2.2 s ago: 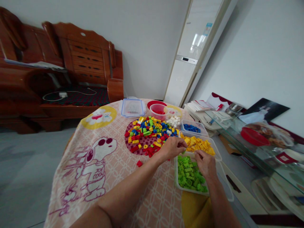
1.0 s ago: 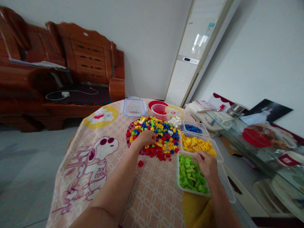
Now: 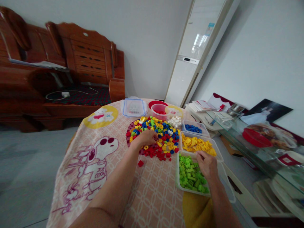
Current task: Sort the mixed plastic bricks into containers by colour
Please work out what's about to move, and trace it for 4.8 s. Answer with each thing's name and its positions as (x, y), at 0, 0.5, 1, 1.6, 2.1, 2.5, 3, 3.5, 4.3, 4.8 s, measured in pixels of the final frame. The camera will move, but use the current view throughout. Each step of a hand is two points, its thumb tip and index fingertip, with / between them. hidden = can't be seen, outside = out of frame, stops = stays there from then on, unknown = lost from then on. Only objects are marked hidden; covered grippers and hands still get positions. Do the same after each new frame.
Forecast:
small green brick: hidden hidden hidden (165, 148) (165, 147) (165, 147) (167, 148) (172, 147) (187, 157) hidden
left hand: (153, 142)/(157, 141) (171, 143)/(174, 145) (181, 153)/(185, 153) (160, 145)/(162, 145) (166, 148)/(167, 146) (160, 145)/(163, 145) (163, 149)/(168, 149) (170, 147)/(172, 148) (185, 159)/(188, 158) (162, 136)/(165, 135)

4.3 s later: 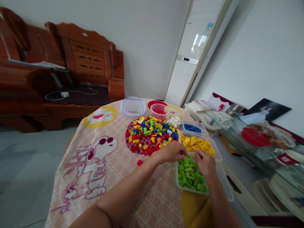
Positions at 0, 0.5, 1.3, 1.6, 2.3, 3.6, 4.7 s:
left hand: (184, 158)/(186, 157) (161, 136)/(164, 135) (162, 142)/(165, 142) (172, 142)/(175, 142) (167, 136)/(169, 135) (129, 133)/(130, 135) (147, 143)/(153, 138)
right hand: (195, 153)/(193, 153) (196, 153)/(193, 153) (196, 153)/(193, 154) (196, 153)/(193, 153) (195, 153)/(193, 153) (195, 153)/(192, 154) (202, 160)/(199, 161)

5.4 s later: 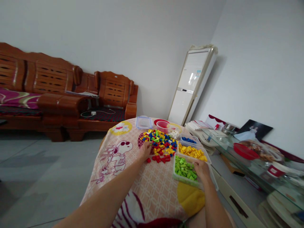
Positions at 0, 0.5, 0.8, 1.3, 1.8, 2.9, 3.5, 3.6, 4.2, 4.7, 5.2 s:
green brick: hidden hidden hidden hidden hidden (156, 141) (157, 140) (157, 140) (177, 145) hidden hidden
left hand: (149, 147)/(152, 142) (161, 149)/(166, 145) (179, 164)/(187, 157) (156, 147)/(155, 140) (158, 144)/(157, 139) (155, 144)/(155, 143) (157, 143)/(157, 141) (156, 142)/(158, 141) (175, 147)/(177, 144) (177, 148)/(178, 150) (170, 144)/(168, 148)

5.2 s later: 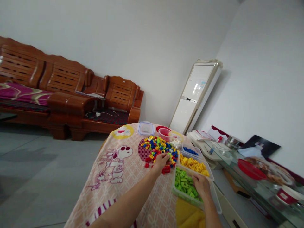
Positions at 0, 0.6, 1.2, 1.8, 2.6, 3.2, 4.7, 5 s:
left hand: (172, 154)/(169, 158) (183, 169)/(185, 165) (154, 155)/(155, 153) (155, 156)/(156, 154) (185, 181)/(191, 180) (163, 168)/(167, 161) (152, 156)/(152, 153) (155, 156)/(156, 151)

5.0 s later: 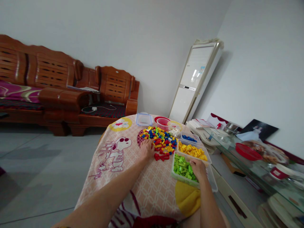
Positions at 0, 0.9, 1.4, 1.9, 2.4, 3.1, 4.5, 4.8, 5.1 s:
left hand: (153, 145)/(155, 141) (156, 145)/(159, 141) (154, 147)/(155, 146) (160, 149)/(163, 147) (176, 149)/(182, 143) (157, 148)/(157, 148) (178, 146)/(179, 144) (165, 147)/(168, 145) (160, 147)/(160, 147)

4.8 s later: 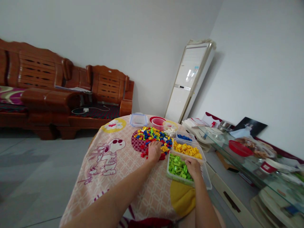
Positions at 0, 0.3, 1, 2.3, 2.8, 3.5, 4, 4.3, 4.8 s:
yellow brick: hidden hidden hidden hidden hidden hidden hidden (168, 150) (175, 145)
left hand: (160, 147)/(163, 145) (155, 147)/(155, 148) (157, 148)/(158, 146) (160, 152)/(160, 151) (161, 151)/(163, 149) (161, 153)/(162, 154) (161, 153)/(161, 153) (166, 152)/(167, 151) (174, 149)/(176, 147)

